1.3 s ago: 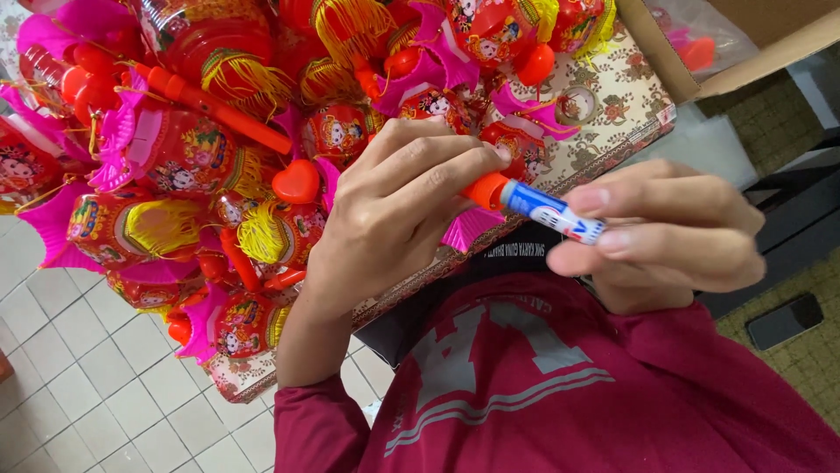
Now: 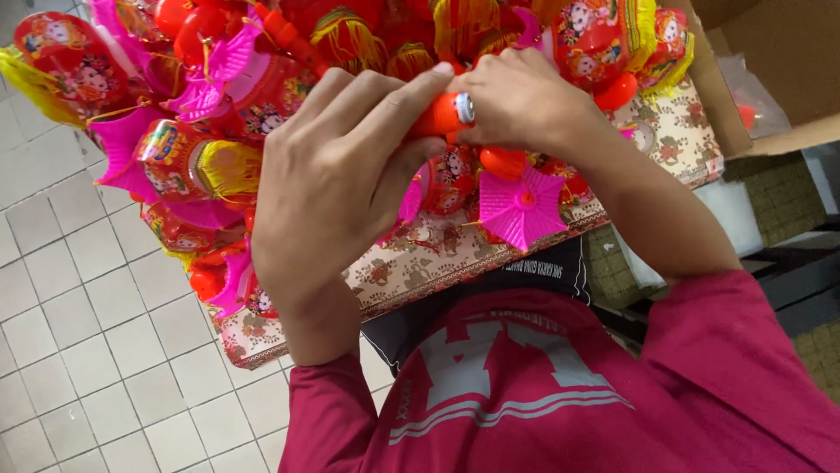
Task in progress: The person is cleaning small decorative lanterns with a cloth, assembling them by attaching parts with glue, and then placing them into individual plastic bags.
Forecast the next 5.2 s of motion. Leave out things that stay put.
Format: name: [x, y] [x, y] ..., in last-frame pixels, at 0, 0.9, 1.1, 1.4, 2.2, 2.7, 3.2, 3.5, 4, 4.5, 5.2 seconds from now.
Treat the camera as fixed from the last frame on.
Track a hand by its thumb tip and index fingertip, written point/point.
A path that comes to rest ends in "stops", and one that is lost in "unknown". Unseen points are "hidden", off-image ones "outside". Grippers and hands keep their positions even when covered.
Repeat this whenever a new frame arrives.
red plastic handle tube: [430, 116] [457, 165] [446, 181] [475, 166] [494, 181] [480, 163] [489, 165] [491, 168] [488, 158] [482, 165] [472, 141]
pink-roofed lantern with red handle cap: [521, 204] [518, 208] [521, 212] [529, 209] [570, 215] [594, 213] [596, 214] [605, 213] [590, 214] [579, 210] [570, 199]
left hand: [446, 132]/[443, 67] [452, 171]/[457, 146] [457, 179]/[455, 162] [496, 181]/[491, 143] [508, 199]/[518, 134] [525, 211]/[489, 120] [509, 169]/[478, 140] [511, 211]/[486, 110] [503, 168]/[490, 128] [507, 182]/[471, 145] [499, 164]/[476, 101]
right hand: [459, 134]/[467, 109] [487, 179]/[498, 169] [498, 190]/[494, 180] [510, 176]/[515, 159] [567, 188]/[579, 177] [587, 178]/[595, 155] [597, 182]/[608, 159] [609, 181]/[617, 155] [593, 166]/[600, 149] [579, 180]/[589, 159] [550, 172]/[567, 130]

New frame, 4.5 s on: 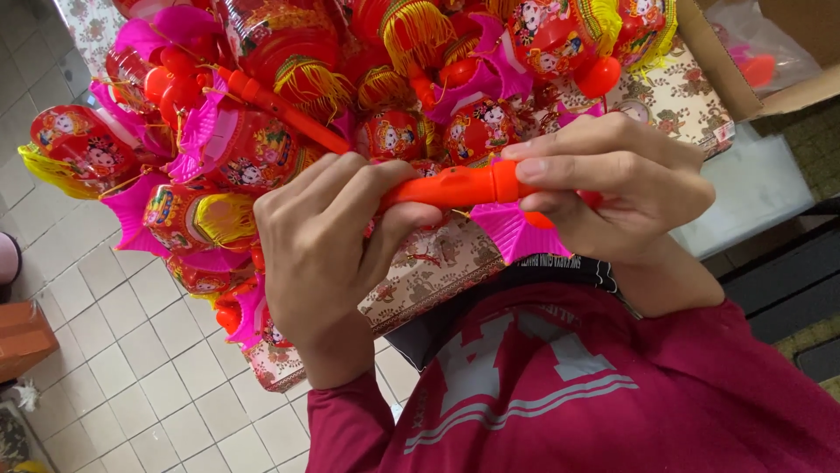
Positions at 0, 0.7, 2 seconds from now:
red plastic handle tube: [423, 192] [406, 171] [388, 203]
pink-roofed lantern with red handle cap: [528, 223] [514, 215] [522, 206]
left hand: [441, 209]/[411, 173] [426, 196]/[398, 134] [420, 206]/[439, 179]
right hand: [527, 191]/[533, 168] [497, 186]/[507, 141] [541, 243]/[529, 129]

